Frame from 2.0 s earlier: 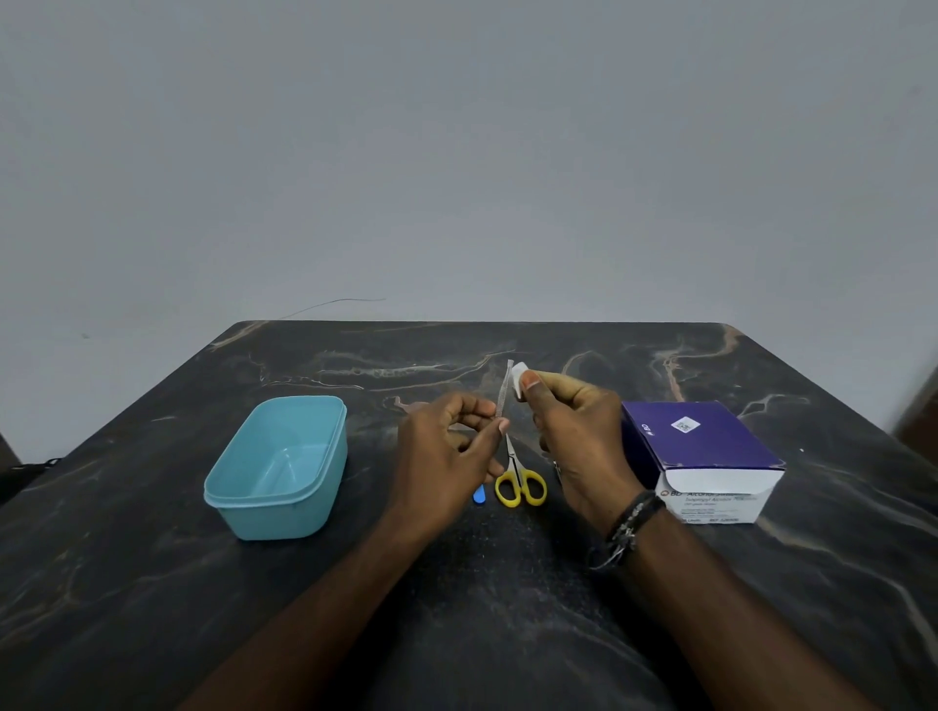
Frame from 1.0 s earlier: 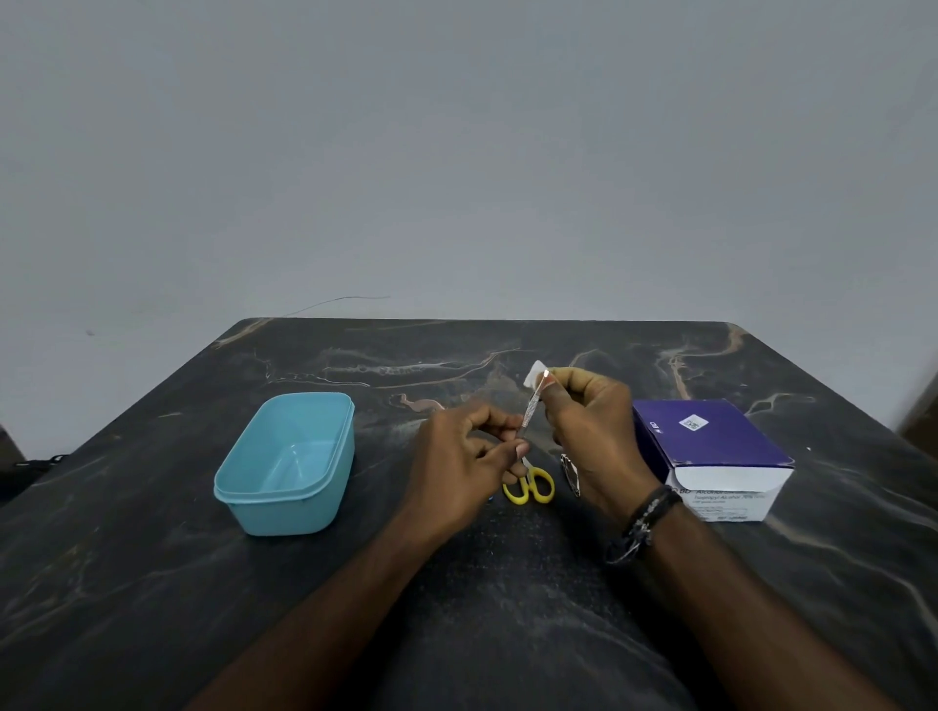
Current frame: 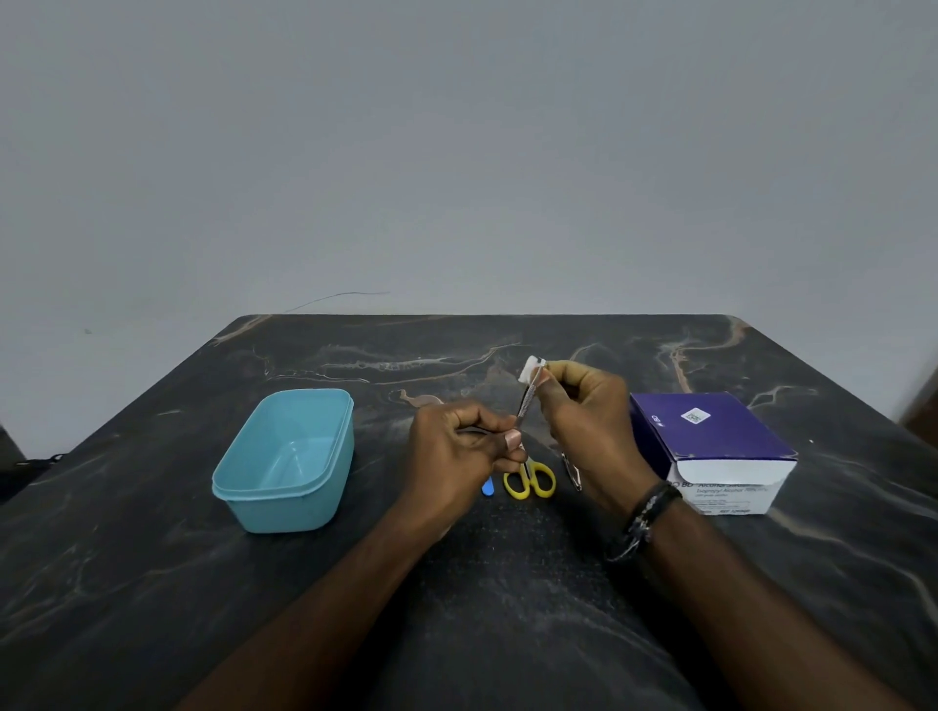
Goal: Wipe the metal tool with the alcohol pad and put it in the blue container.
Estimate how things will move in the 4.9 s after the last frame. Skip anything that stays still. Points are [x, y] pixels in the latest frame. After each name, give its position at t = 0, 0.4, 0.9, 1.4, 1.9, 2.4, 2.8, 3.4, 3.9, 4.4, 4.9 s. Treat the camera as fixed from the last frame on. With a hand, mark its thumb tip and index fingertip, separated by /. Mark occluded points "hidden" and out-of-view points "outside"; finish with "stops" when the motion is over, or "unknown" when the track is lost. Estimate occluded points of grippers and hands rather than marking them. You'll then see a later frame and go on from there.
metal tweezers: [526, 399] [508, 384] [528, 402] [515, 387] [522, 398] [520, 389] [525, 398] [522, 392] [517, 389] [530, 403] [535, 407]
white alcohol pad: [531, 371] [502, 393] [536, 365] [509, 394] [521, 377] [515, 384] [526, 374] [520, 379] [510, 391] [535, 371] [535, 365]
left hand: [512, 433]/[513, 429] [499, 421]/[501, 414] [517, 436]/[519, 430] [504, 427]/[506, 419] [511, 433]/[512, 429] [508, 427]/[509, 423] [512, 433]/[512, 430] [510, 430]/[511, 424] [506, 427]/[506, 421] [520, 437]/[519, 432] [534, 452]/[528, 436]
right hand: [536, 366]/[522, 378] [513, 395]/[500, 407] [539, 360]/[527, 372] [521, 390]/[508, 404] [527, 373]/[517, 388] [525, 383]/[512, 394] [530, 370]/[518, 385] [529, 379]/[515, 388] [519, 390]/[508, 402] [539, 368]/[528, 380] [538, 364]/[523, 378]

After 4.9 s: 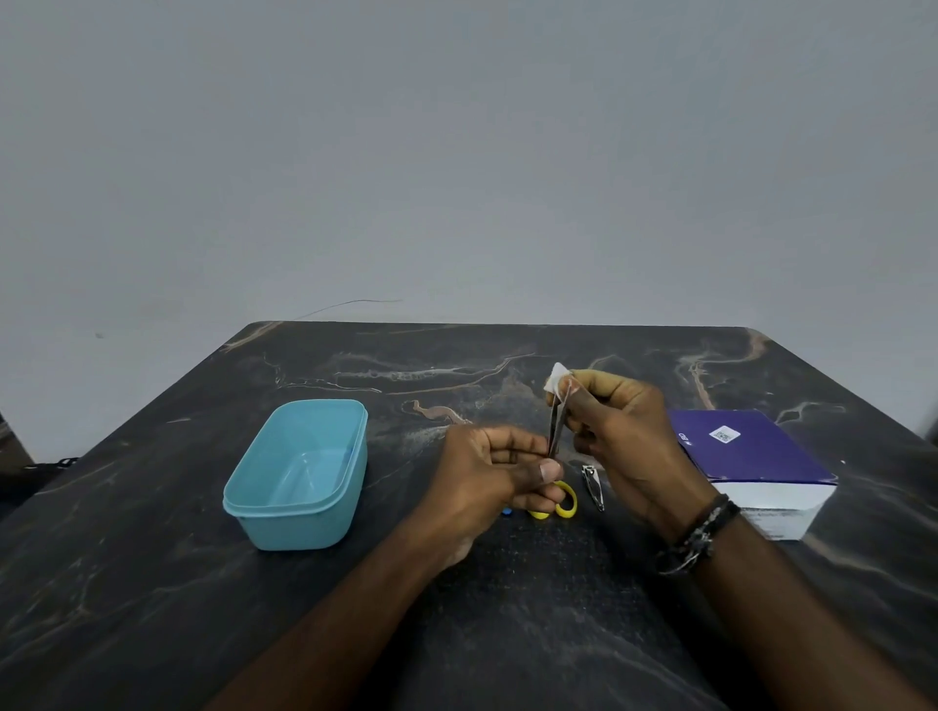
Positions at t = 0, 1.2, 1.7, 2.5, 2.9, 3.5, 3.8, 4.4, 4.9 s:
metal tweezers: [557, 422] [530, 403] [538, 415] [536, 409] [553, 423] [540, 411] [554, 424] [538, 410] [547, 419]
white alcohol pad: [557, 378] [523, 399] [534, 400] [530, 412] [552, 385] [533, 407] [553, 386] [530, 414] [542, 395]
left hand: [557, 470]/[549, 453] [534, 446]/[533, 441] [540, 455]/[537, 459] [538, 446]/[536, 450] [551, 458]/[542, 468] [540, 447]/[536, 454] [554, 458]/[547, 468] [537, 444]/[536, 451] [546, 452]/[543, 461]
right hand: [560, 378]/[545, 392] [539, 396]/[525, 401] [543, 395]/[532, 408] [540, 404]/[530, 418] [557, 378]/[546, 391] [542, 402]/[531, 414] [559, 380]/[545, 395] [539, 408]/[531, 422] [546, 388]/[537, 406]

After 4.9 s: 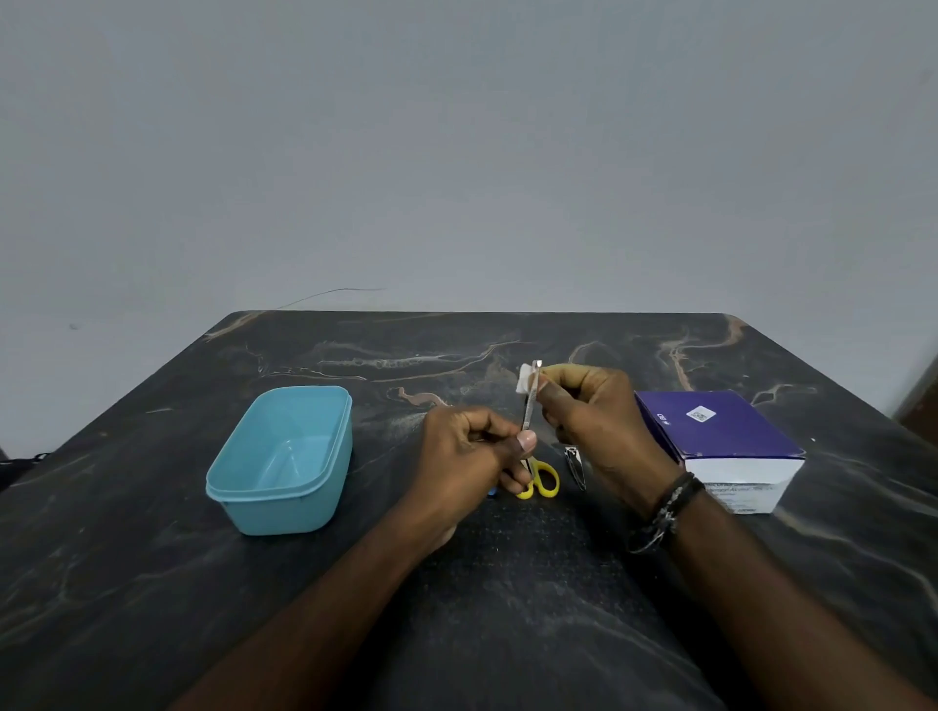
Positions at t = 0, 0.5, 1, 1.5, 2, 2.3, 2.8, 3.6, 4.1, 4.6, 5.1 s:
metal tweezers: [529, 402] [522, 380] [504, 387] [487, 414] [499, 422] [501, 426] [526, 406] [530, 408] [514, 402] [518, 403] [527, 404]
white alcohol pad: [525, 378] [516, 390] [558, 361] [519, 378] [506, 391] [505, 394] [534, 367] [539, 366] [514, 386] [520, 377] [536, 367]
left hand: [529, 434]/[525, 443] [509, 408]/[509, 410] [487, 386]/[482, 387] [488, 388]/[496, 372] [509, 404]/[502, 369] [506, 410]/[493, 368] [529, 417]/[507, 400] [525, 426]/[527, 432] [511, 414]/[514, 424] [517, 416]/[518, 424] [524, 420]/[522, 427]
right hand: [528, 371]/[520, 389] [521, 385]/[513, 404] [562, 355]/[553, 367] [528, 374]/[520, 377] [516, 387]/[502, 392] [507, 396]/[497, 402] [532, 363]/[526, 387] [540, 361]/[534, 378] [517, 383]/[511, 401] [522, 375]/[517, 396] [535, 363]/[530, 378]

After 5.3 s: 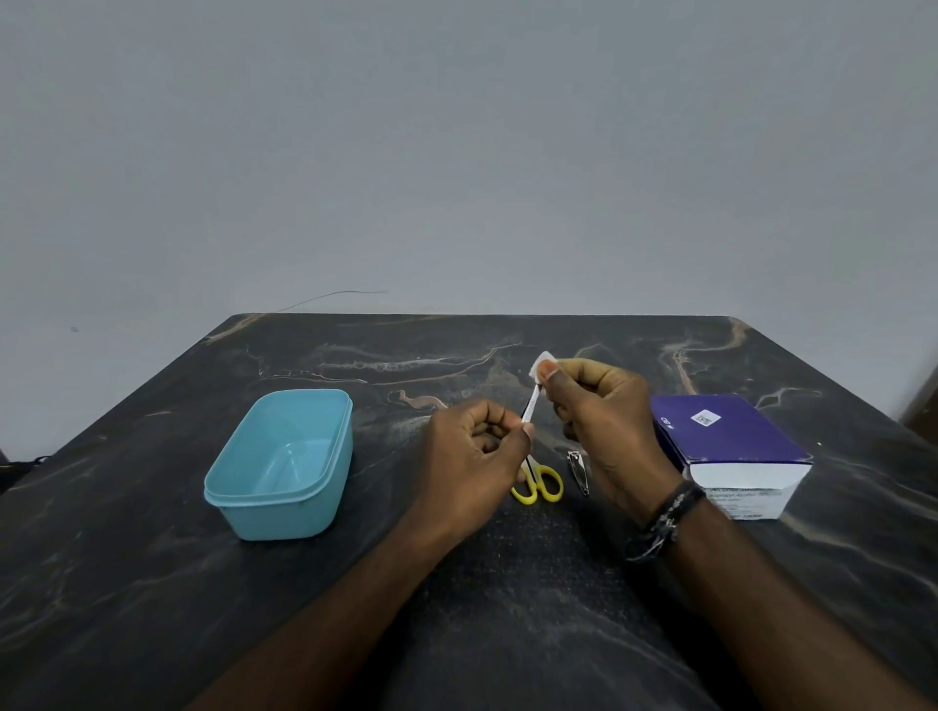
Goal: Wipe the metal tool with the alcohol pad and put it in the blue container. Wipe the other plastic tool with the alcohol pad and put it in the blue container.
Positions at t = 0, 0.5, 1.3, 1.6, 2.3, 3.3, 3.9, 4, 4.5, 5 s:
metal tweezers: [531, 406] [518, 403] [513, 405] [524, 411] [523, 414] [524, 409] [422, 288] [345, 293] hidden hidden
white alcohol pad: [542, 365] [519, 384] [512, 389] [532, 374] [530, 375] [528, 375] [534, 368] stops
left hand: [525, 423]/[523, 430] [517, 420]/[517, 423] [531, 431]/[517, 434] [539, 440]/[515, 429] [543, 442]/[519, 419] [520, 417]/[531, 446] [403, 313]/[414, 319] [324, 314]/[332, 317] [288, 459]/[265, 441] [356, 396]/[339, 391]
right hand: [542, 365]/[535, 377] [521, 380]/[515, 397] [520, 384]/[512, 400] [535, 370]/[529, 381] [532, 370]/[525, 384] [529, 371]/[523, 389] [536, 367]/[529, 372] stops

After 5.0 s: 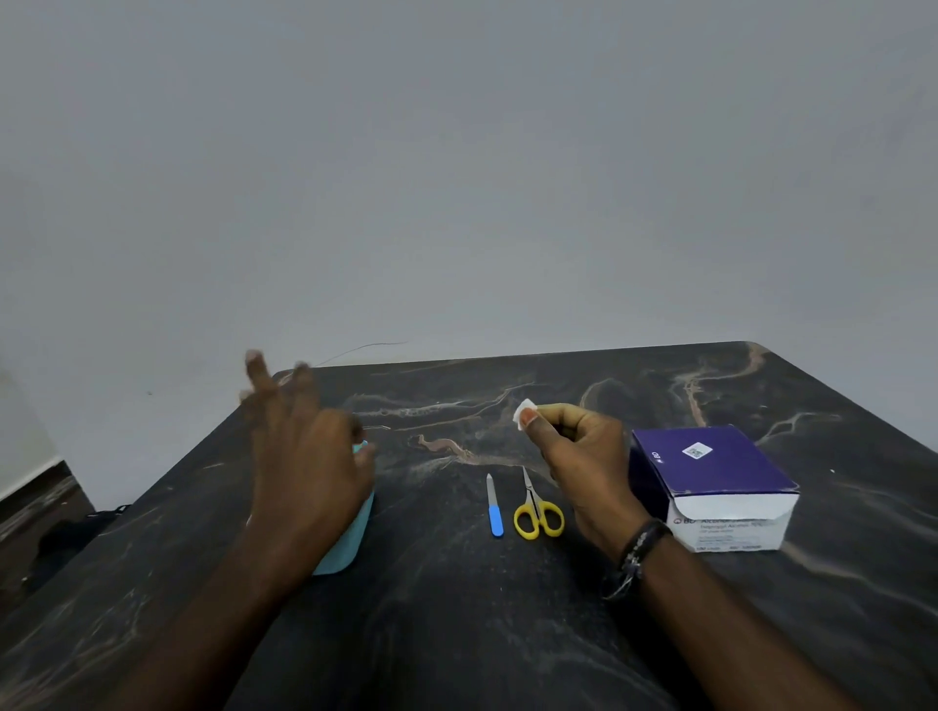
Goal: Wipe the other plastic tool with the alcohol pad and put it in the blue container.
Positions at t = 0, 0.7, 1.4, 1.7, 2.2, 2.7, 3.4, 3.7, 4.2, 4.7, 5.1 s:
white alcohol pad: [523, 412] [528, 413] [531, 415] [526, 415] [517, 424] [515, 427] [540, 401] [544, 399] [546, 398] [552, 395] [521, 421]
blue-handled nail file: [494, 507] [505, 490] [503, 428] [507, 430] [515, 435] [517, 440] [536, 451] [539, 455] [536, 456] [540, 456] [520, 438]
left hand: [371, 445]/[356, 441] [500, 509]/[481, 487] [502, 437]/[496, 438] [508, 443]/[503, 440] [515, 449]/[511, 449] [523, 457]/[514, 452] [541, 475]/[536, 465] [544, 479]/[539, 469] [540, 477]/[538, 467] [542, 477]/[540, 468] [524, 458]/[522, 451]
right hand: [522, 406]/[521, 417] [528, 408]/[524, 417] [541, 417]/[529, 419] [538, 416]/[525, 417] [528, 419]/[513, 427] [515, 427]/[507, 449] [541, 397]/[534, 413] [545, 391]/[536, 409] [547, 391]/[538, 407] [554, 391]/[546, 405] [523, 414]/[516, 428]

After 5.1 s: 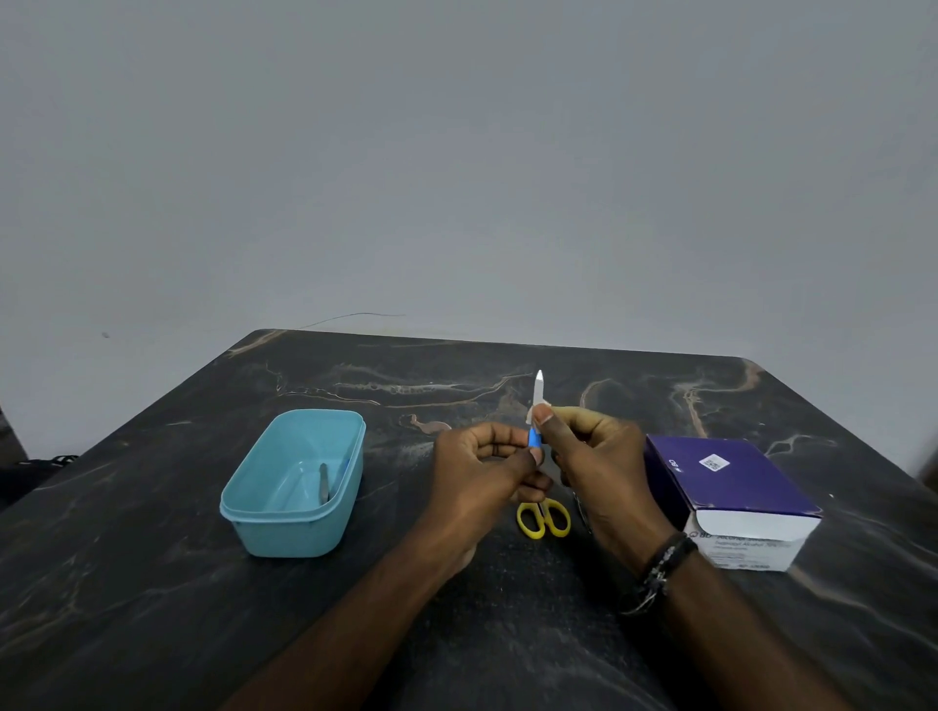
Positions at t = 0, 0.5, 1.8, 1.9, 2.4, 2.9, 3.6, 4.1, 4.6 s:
white alcohol pad: [536, 412] [555, 396] [530, 413] [534, 409] [564, 389] [573, 385] [586, 384] [503, 438] [531, 414]
blue-handled nail file: [535, 430] [548, 446] [528, 429] [531, 429] [546, 443] [549, 445] [538, 426] [486, 420] [504, 434]
left hand: [536, 452]/[534, 445] [552, 468]/[546, 461] [540, 452]/[522, 448] [543, 454]/[523, 450] [551, 469]/[535, 461] [554, 473]/[537, 465] [531, 445]/[514, 426] [480, 392]/[486, 408] [505, 422]/[504, 400]
right hand: [540, 404]/[530, 419] [560, 391]/[547, 407] [533, 411]/[525, 421] [537, 406]/[530, 418] [567, 386]/[554, 399] [578, 379]/[562, 395] [584, 379]/[571, 400] [497, 432]/[489, 454] [541, 404]/[526, 422]

